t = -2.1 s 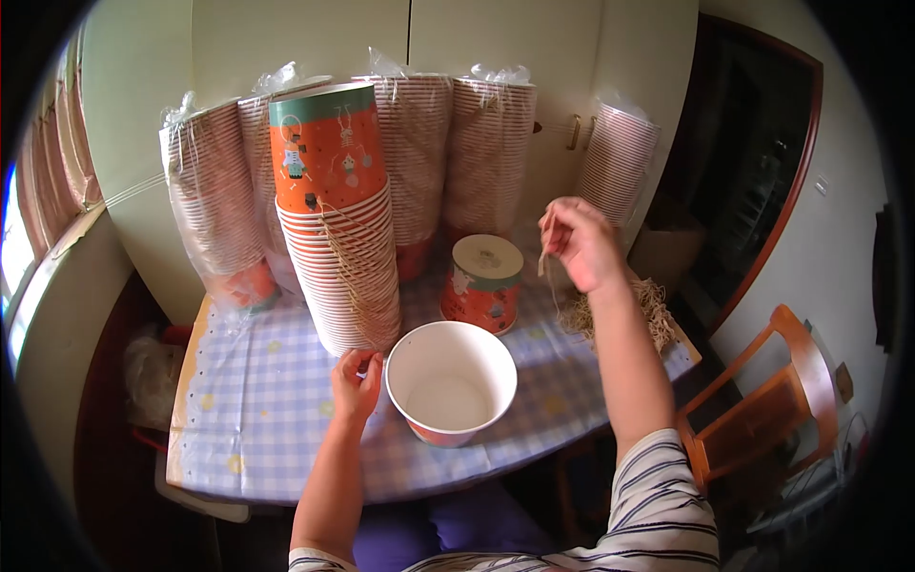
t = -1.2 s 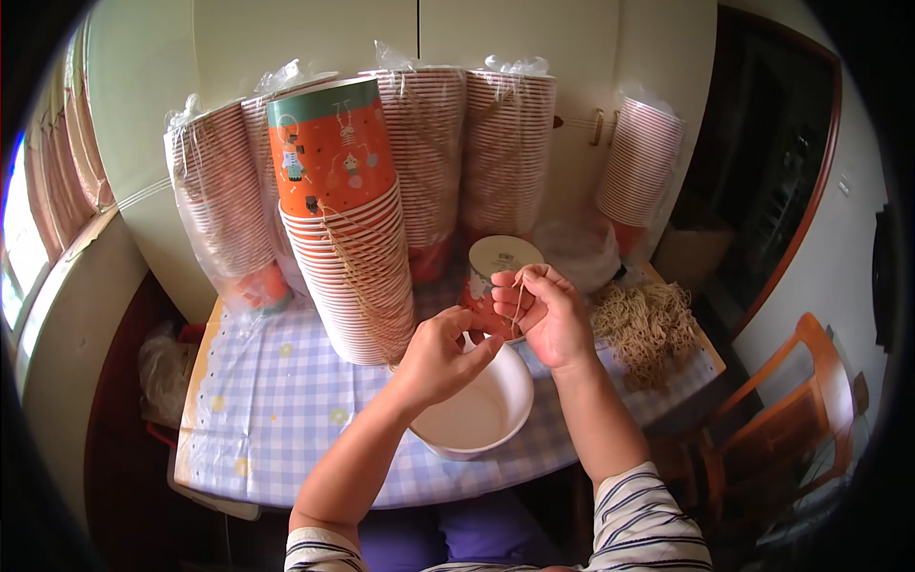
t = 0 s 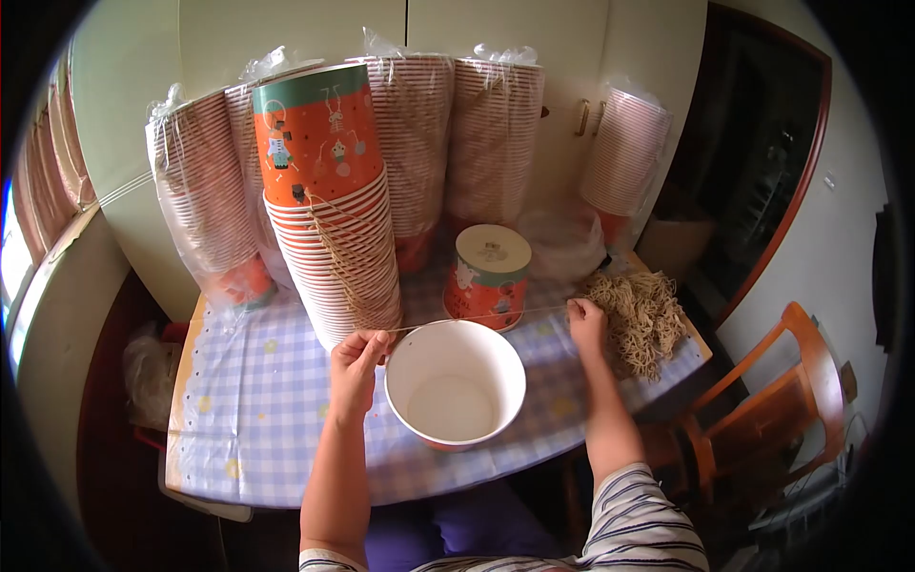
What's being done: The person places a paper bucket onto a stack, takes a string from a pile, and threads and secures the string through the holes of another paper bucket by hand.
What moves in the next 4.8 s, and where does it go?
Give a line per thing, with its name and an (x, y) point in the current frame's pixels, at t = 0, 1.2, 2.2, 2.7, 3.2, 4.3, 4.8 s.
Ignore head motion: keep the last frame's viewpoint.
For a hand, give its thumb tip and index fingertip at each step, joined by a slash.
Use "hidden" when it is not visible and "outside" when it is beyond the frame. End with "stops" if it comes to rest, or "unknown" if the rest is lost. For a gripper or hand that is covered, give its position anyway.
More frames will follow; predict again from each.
orange paper bucket with white interior: (455, 386) (455, 386) (455, 386) (455, 386) (455, 386) (432, 357) (427, 355)
piece of tan string: (479, 316) (399, 341) (386, 339) (394, 342) (397, 339) (518, 305) (451, 407)
left hand: (381, 334)/(388, 338) (386, 338)/(394, 342) (379, 341)/(389, 341) (380, 342)/(395, 343) (387, 342)/(394, 344) (373, 347)/(372, 325) (389, 408)/(388, 394)
right hand: (570, 301)/(572, 300) (416, 345)/(404, 306) (395, 338)/(389, 332) (406, 337)/(403, 333) (404, 343)/(399, 337) (517, 296)/(517, 296) (461, 408)/(463, 402)

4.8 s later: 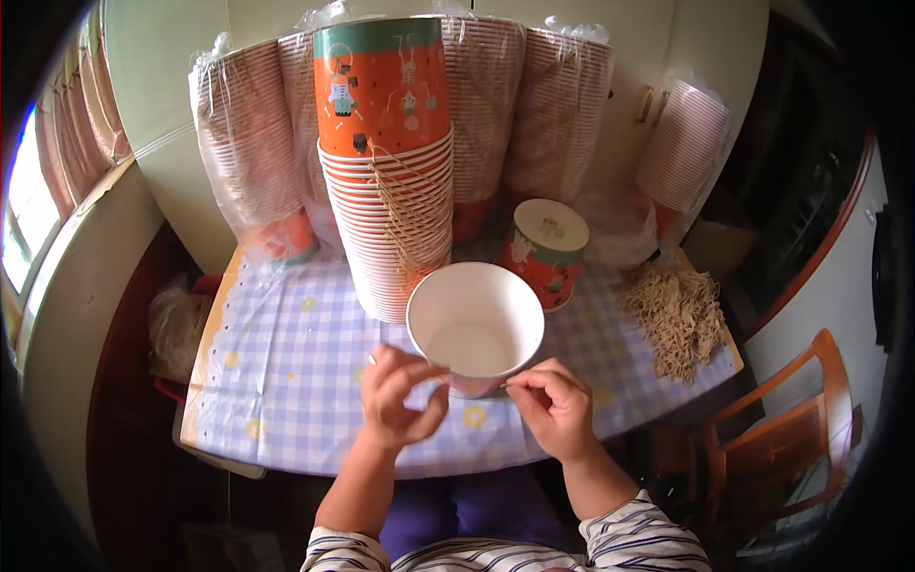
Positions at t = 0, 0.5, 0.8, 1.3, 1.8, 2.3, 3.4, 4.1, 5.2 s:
piece of tan string: (502, 386) (468, 416) (451, 400) (458, 403) (470, 410) (468, 412) (466, 416) (466, 411) (430, 397)
left hand: (436, 381)/(438, 367) (463, 424)/(465, 417) (438, 402)/(434, 398) (435, 392)/(434, 396) (436, 390)/(434, 396) (438, 391)/(434, 396) (438, 392)/(435, 396) (437, 391)/(434, 396) (427, 399)/(428, 403)
right hand: (512, 389)/(515, 382) (472, 424)/(475, 416) (482, 441)/(480, 425) (582, 484)/(585, 482) (596, 486)/(623, 477) (595, 482)/(630, 469) (575, 493)/(593, 478) (493, 477)/(492, 471) (433, 419)/(428, 381)

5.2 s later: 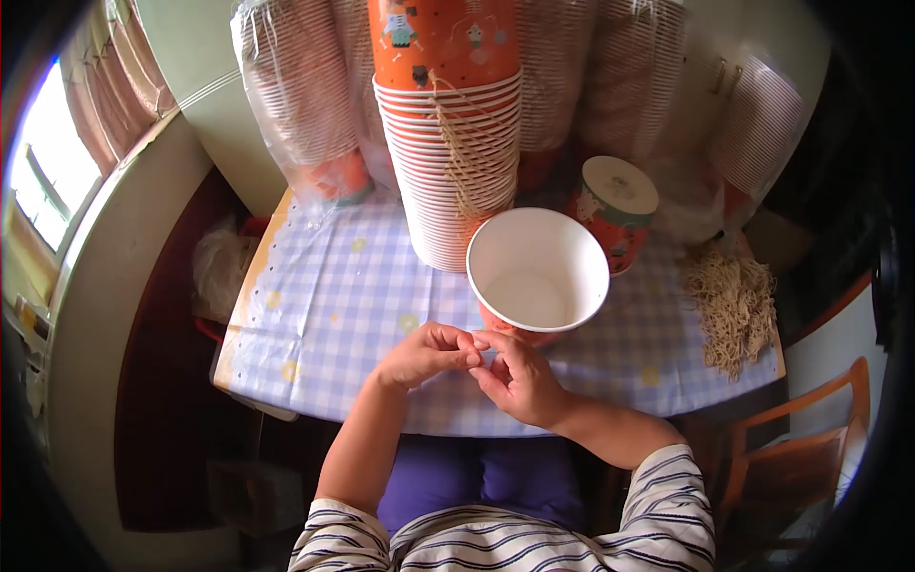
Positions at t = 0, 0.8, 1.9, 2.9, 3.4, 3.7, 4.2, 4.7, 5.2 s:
piece of tan string: (478, 355) (483, 355) (480, 361) (487, 362) (481, 360) (482, 358) (653, 272) (615, 281) hidden
left hand: (473, 357)/(474, 360) (477, 354)/(476, 356) (472, 360)/(473, 360) (480, 364)/(479, 364) (472, 359)/(475, 356) (472, 357)/(474, 354) (452, 329)/(462, 334) (439, 291)/(433, 265) (578, 293)/(562, 225)
right hand: (477, 378)/(478, 337) (493, 362)/(491, 353) (490, 366)/(488, 359) (494, 370)/(496, 364) (485, 367)/(489, 364) (486, 367)/(489, 365) (652, 276)/(650, 279) (607, 281)/(606, 278) (608, 278)/(604, 280)

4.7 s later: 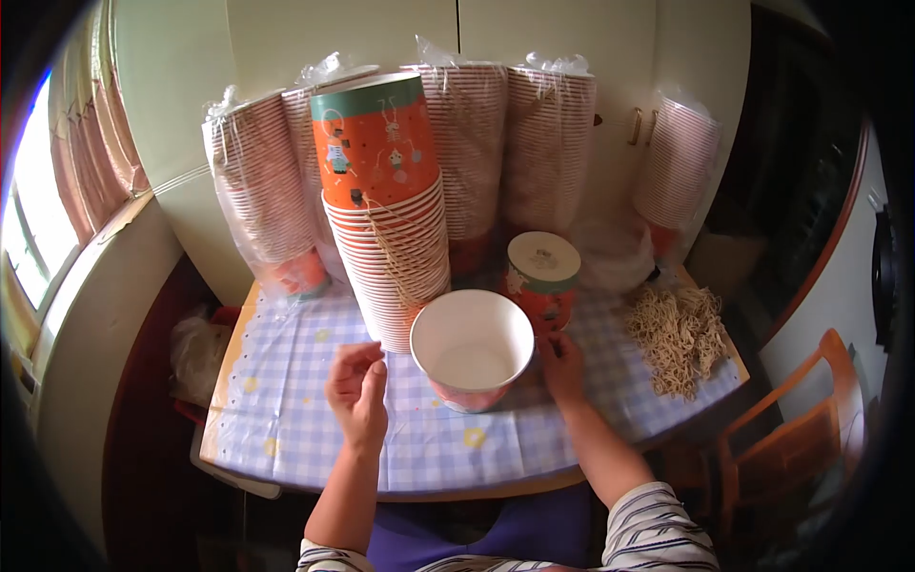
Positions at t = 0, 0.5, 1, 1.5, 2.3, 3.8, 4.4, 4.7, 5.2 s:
piece of tan string: (549, 340) hidden hidden hidden hidden hidden (561, 330) (505, 308) (480, 309)
left hand: (386, 368)/(379, 348) (466, 358)/(448, 314) (465, 375)/(453, 331) (453, 376)/(438, 327) (418, 384)/(410, 344) (381, 289)/(379, 278) (409, 331)/(414, 327) stops
right hand: (541, 341)/(541, 339) (542, 339)/(540, 341) (544, 341)/(542, 342) (547, 341)/(546, 340) (548, 339)/(546, 339) (544, 337)/(543, 339) (563, 330)/(561, 330) (512, 310)/(510, 309) (485, 311)/(485, 307)

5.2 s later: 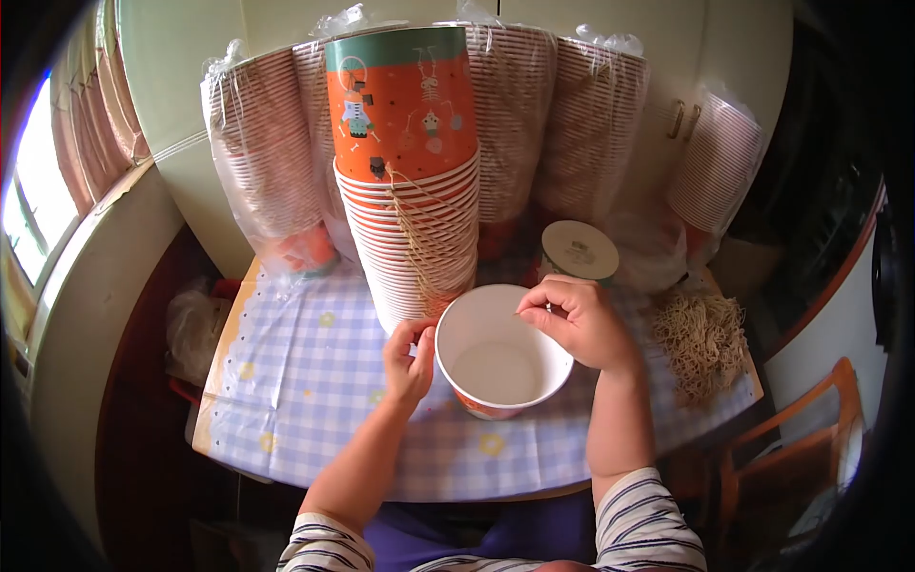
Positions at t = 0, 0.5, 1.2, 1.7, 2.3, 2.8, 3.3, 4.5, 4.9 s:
piece of tan string: (519, 313) (507, 316) (503, 323) (512, 335) (511, 340) (511, 341) (511, 342) (508, 353) (505, 351)
left hand: (429, 329)/(434, 324) (446, 327)/(447, 319) (499, 319)/(499, 326) (502, 343)/(500, 336) (496, 349)/(499, 339) (496, 350)/(500, 339) (497, 355)/(499, 342) (490, 363)/(496, 350) (483, 359)/(492, 348)
right hand: (525, 316)/(525, 311) (517, 314)/(518, 308) (518, 327)/(520, 317) (522, 340)/(528, 325) (521, 348)/(526, 332) (521, 348)/(528, 333) (519, 349)/(527, 334) (519, 364)/(521, 348) (516, 358)/(520, 343)

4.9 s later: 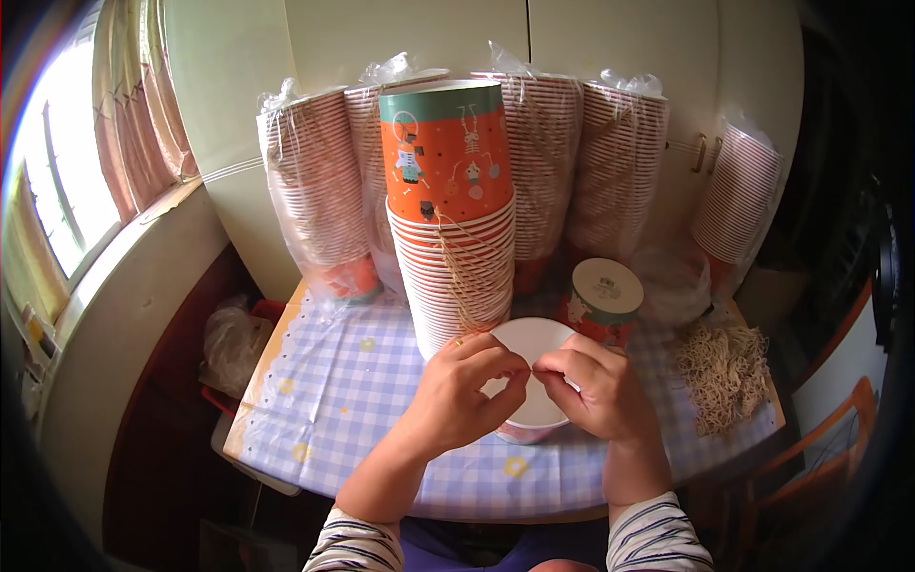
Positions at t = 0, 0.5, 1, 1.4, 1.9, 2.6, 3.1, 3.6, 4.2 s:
orange paper bucket with white interior: (532, 385) (532, 385) (532, 385) (532, 385) (532, 385) (528, 383) (532, 385) (537, 384) (555, 397)
piece of tan string: (532, 370) (545, 371) (561, 369) (561, 369) (560, 370) (547, 364) (553, 360) (552, 364) (531, 378)
left hand: (513, 378)/(520, 368) (420, 237)/(430, 203) (425, 220)/(426, 210) (427, 223)/(418, 217) (416, 262)/(406, 242) (469, 351)/(470, 353) (475, 358)/(481, 364) (488, 364)/(494, 351) (496, 377)/(502, 366)
right hand: (541, 377)/(544, 363) (553, 373)/(559, 365) (568, 371)/(577, 364) unknown

